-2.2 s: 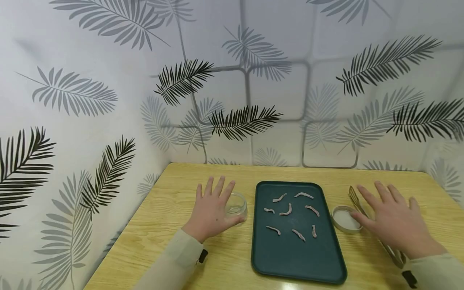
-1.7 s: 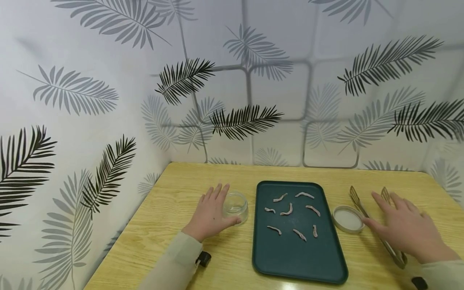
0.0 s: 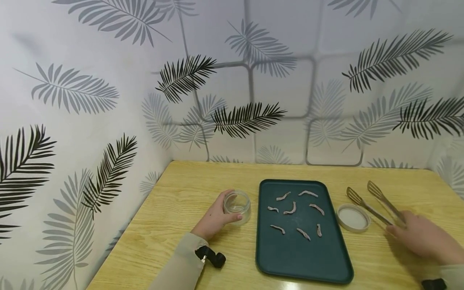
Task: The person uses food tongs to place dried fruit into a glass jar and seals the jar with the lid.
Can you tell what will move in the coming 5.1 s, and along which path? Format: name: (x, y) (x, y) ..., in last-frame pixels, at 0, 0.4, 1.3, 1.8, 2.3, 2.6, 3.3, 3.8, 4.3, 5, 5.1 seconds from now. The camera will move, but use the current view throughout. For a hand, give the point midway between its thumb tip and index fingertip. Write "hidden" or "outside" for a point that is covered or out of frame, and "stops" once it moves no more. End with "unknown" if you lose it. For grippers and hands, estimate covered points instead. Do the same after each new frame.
metal food tongs: (384, 210) (369, 200) (321, 200) (319, 200) (319, 201) (319, 199) (308, 193) (288, 195) (279, 200) (297, 206) (299, 207)
dried fruit strip: (283, 197) (283, 197) (283, 197) (283, 197) (283, 195) (282, 192) (270, 185) (250, 189) hidden hidden hidden
right hand: (382, 214) (365, 204) (324, 202) (320, 201) (321, 202) (321, 200) (315, 196) (296, 198) (286, 202) (303, 207) (305, 208)

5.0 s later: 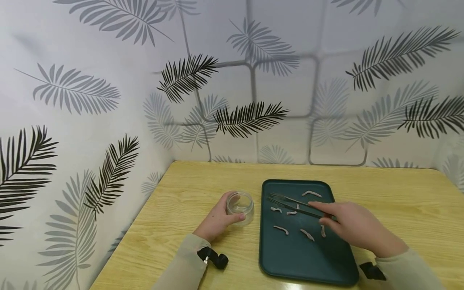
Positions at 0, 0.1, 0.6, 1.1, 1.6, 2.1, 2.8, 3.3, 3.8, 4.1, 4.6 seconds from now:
metal food tongs: (301, 207) (303, 208) (306, 214) (308, 214) (307, 212) (300, 201) (282, 201) (281, 204) (295, 198) (311, 199) (328, 201)
short dried fruit strip: (276, 209) (276, 209) (276, 209) (276, 209) (273, 207) (265, 191) (246, 189) hidden hidden hidden hidden
right hand: (307, 208) (308, 209) (312, 213) (313, 213) (312, 211) (306, 204) (292, 204) (289, 205) (304, 201) (313, 200) (329, 200)

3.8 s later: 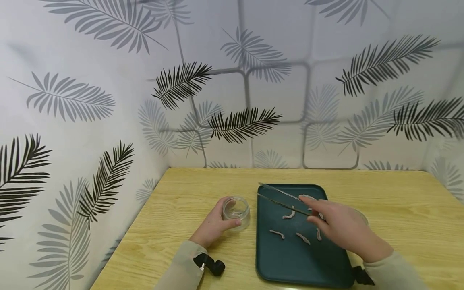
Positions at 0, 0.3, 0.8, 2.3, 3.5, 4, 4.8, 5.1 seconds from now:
metal food tongs: (290, 201) (305, 202) (322, 204) (342, 208) (304, 203) (285, 204) (278, 206) (282, 207)
dried fruit strip: (306, 196) (306, 196) (306, 196) (304, 195) (265, 192) (244, 195) hidden hidden
right hand: (298, 204) (307, 203) (323, 203) (341, 209) (311, 206) (292, 207) (285, 207) (289, 207)

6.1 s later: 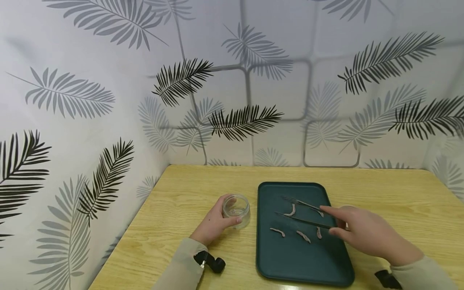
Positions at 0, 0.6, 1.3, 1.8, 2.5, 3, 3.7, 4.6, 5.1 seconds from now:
metal food tongs: (312, 216) (321, 217) (320, 216) (317, 213) (305, 207) (290, 201) (274, 204) (284, 211) (296, 222)
curved dried fruit strip: (293, 212) (293, 212) (293, 209) (289, 206) (276, 198) (259, 193) (244, 197) hidden hidden
right hand: (316, 215) (323, 217) (324, 217) (321, 215) (311, 207) (295, 201) (280, 204) (290, 210) (305, 220)

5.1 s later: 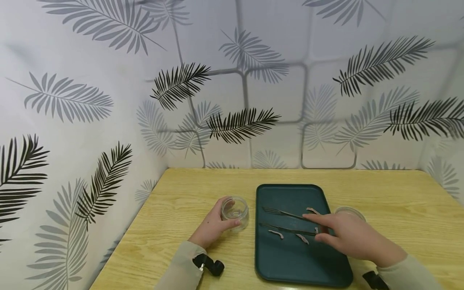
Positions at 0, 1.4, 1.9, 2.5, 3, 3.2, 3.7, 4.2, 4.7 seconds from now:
metal food tongs: (294, 223) (305, 234) (304, 233) (294, 219) (271, 207) (268, 206) (269, 207) (282, 207) (304, 205)
dried fruit strip: (277, 233) (276, 232) (275, 230) (261, 211) (237, 198) (235, 196) hidden hidden hidden
right hand: (303, 221) (311, 232) (311, 230) (302, 219) (279, 207) (275, 205) (275, 207) (289, 208) (310, 207)

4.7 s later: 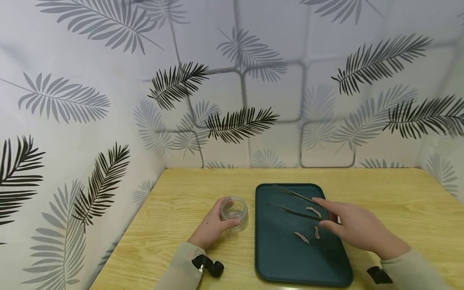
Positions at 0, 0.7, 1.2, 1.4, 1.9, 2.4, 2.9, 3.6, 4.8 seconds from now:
metal food tongs: (303, 205) (336, 214) (340, 217) (340, 217) (337, 212) (334, 221) (331, 216) (312, 207) (269, 201)
dried fruit strip: (314, 210) (314, 210) (314, 210) (314, 210) (303, 214) (303, 214) (299, 210) (278, 200) (236, 197)
right hand: (309, 207) (337, 214) (343, 216) (343, 216) (338, 214) (338, 222) (335, 218) (317, 208) (275, 200)

